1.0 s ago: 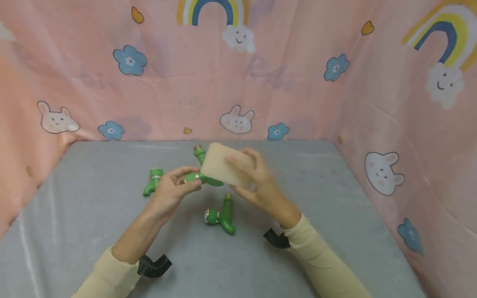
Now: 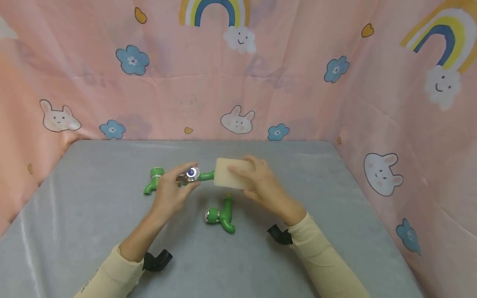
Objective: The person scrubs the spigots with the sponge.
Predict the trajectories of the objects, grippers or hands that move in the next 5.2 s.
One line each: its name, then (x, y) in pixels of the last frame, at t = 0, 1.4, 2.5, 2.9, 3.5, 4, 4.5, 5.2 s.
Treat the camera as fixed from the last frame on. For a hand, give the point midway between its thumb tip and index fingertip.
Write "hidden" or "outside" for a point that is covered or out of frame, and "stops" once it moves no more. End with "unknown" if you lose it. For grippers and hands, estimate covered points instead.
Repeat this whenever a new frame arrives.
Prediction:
beige sponge: (233, 174) (242, 158) (237, 156) (217, 173) (214, 178) (224, 167) (228, 164) (235, 159)
green spigot: (199, 175) (199, 175) (200, 170) (196, 166) (190, 163) (184, 161) (194, 168) (201, 179)
left hand: (206, 173) (199, 166) (203, 166) (199, 163) (191, 162) (188, 160) (199, 167) (203, 169)
right hand: (242, 179) (248, 165) (245, 164) (228, 179) (225, 184) (233, 176) (238, 173) (246, 167)

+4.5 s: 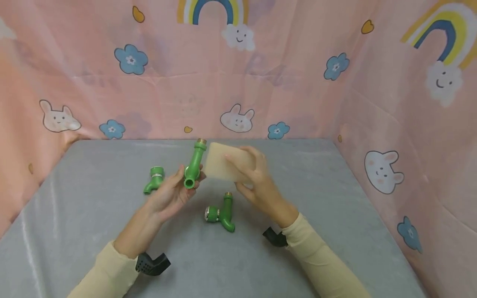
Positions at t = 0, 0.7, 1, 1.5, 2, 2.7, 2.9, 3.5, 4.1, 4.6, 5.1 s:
beige sponge: (227, 163) (234, 158) (225, 177) (219, 176) (228, 168) (231, 170) stops
green spigot: (194, 167) (198, 176) (191, 171) (186, 182) (193, 185) (179, 191) (180, 194) (184, 196) stops
left hand: (199, 165) (202, 168) (208, 175) (212, 178) (214, 184) (199, 176) (198, 179) (196, 180) (180, 168) (162, 175) (164, 178)
right hand: (237, 171) (245, 165) (236, 180) (232, 178) (238, 174) (241, 173) stops

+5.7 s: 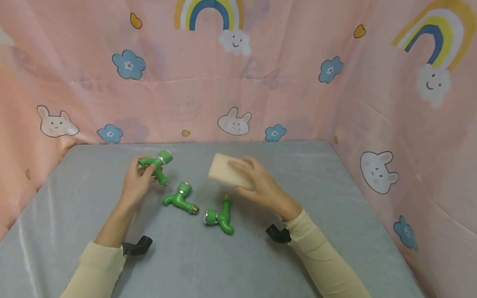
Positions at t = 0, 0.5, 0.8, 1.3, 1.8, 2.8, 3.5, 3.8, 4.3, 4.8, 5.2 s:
beige sponge: (230, 171) (224, 170) (216, 177) (234, 163) (235, 167) (228, 174) (229, 169) (239, 160) (234, 165) (223, 169) (232, 162)
green spigot: (157, 165) (191, 174) (196, 186) (196, 176) (197, 176) (199, 186) (192, 177) (191, 173) (191, 173) (191, 172) (189, 169)
left hand: (162, 162) (196, 170) (209, 178) (203, 176) (204, 178) (211, 184) (206, 178) (201, 172) (200, 170) (201, 170) (196, 167)
right hand: (240, 174) (234, 176) (227, 182) (242, 170) (244, 171) (241, 177) (240, 173) (247, 167) (244, 170) (236, 174) (241, 170)

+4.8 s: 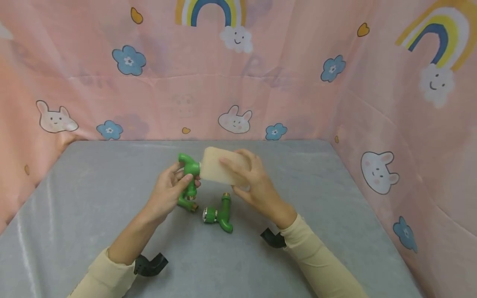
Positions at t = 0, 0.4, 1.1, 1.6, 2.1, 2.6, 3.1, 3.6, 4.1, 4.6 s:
beige sponge: (224, 167) (232, 161) (235, 160) (221, 172) (219, 171) (233, 162) (221, 171) (232, 161) (225, 168) (220, 169)
green spigot: (192, 171) (189, 167) (191, 170) (192, 175) (191, 175) (192, 172) (194, 177) (193, 171) (198, 182) (200, 190)
left hand: (202, 168) (196, 165) (198, 169) (200, 172) (203, 174) (203, 174) (204, 176) (201, 174) (208, 179) (210, 180)
right hand: (236, 172) (241, 169) (244, 167) (233, 177) (232, 176) (244, 168) (232, 176) (241, 169) (236, 173) (234, 173)

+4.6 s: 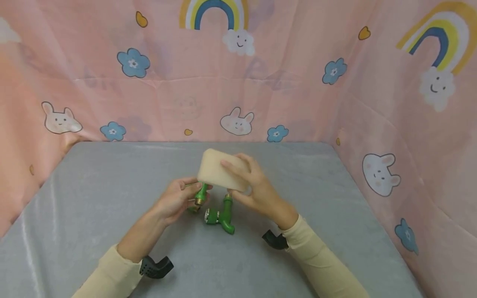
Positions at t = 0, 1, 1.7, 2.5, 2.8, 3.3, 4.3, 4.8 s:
beige sponge: (223, 170) (224, 168) (223, 168) (229, 167) (236, 160) (236, 164) (218, 183) (219, 182)
green spigot: (202, 191) (205, 191) (208, 189) (199, 174) (199, 173) (199, 173) (188, 179) (188, 182)
left hand: (212, 181) (219, 188) (220, 186) (212, 180) (211, 179) (207, 180) (202, 178) (202, 176)
right hand: (236, 174) (235, 174) (232, 175) (241, 172) (246, 168) (245, 169) (231, 187) (231, 187)

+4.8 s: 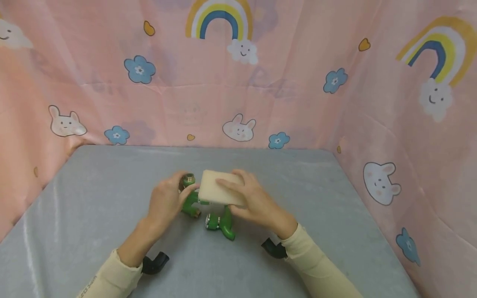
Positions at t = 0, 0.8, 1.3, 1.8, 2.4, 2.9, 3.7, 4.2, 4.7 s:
beige sponge: (221, 188) (223, 185) (228, 185) (236, 178) (238, 170) (237, 171) (240, 175) (228, 184) (246, 170)
green spigot: (190, 187) (197, 187) (198, 185) (198, 186) (197, 183) (200, 187) (198, 191) (197, 193) (198, 185)
left hand: (203, 181) (206, 180) (209, 180) (205, 175) (205, 178) (209, 182) (211, 188) (212, 190) (209, 186)
right hand: (232, 193) (233, 189) (239, 188) (245, 183) (246, 178) (248, 178) (250, 181) (239, 188) (255, 177)

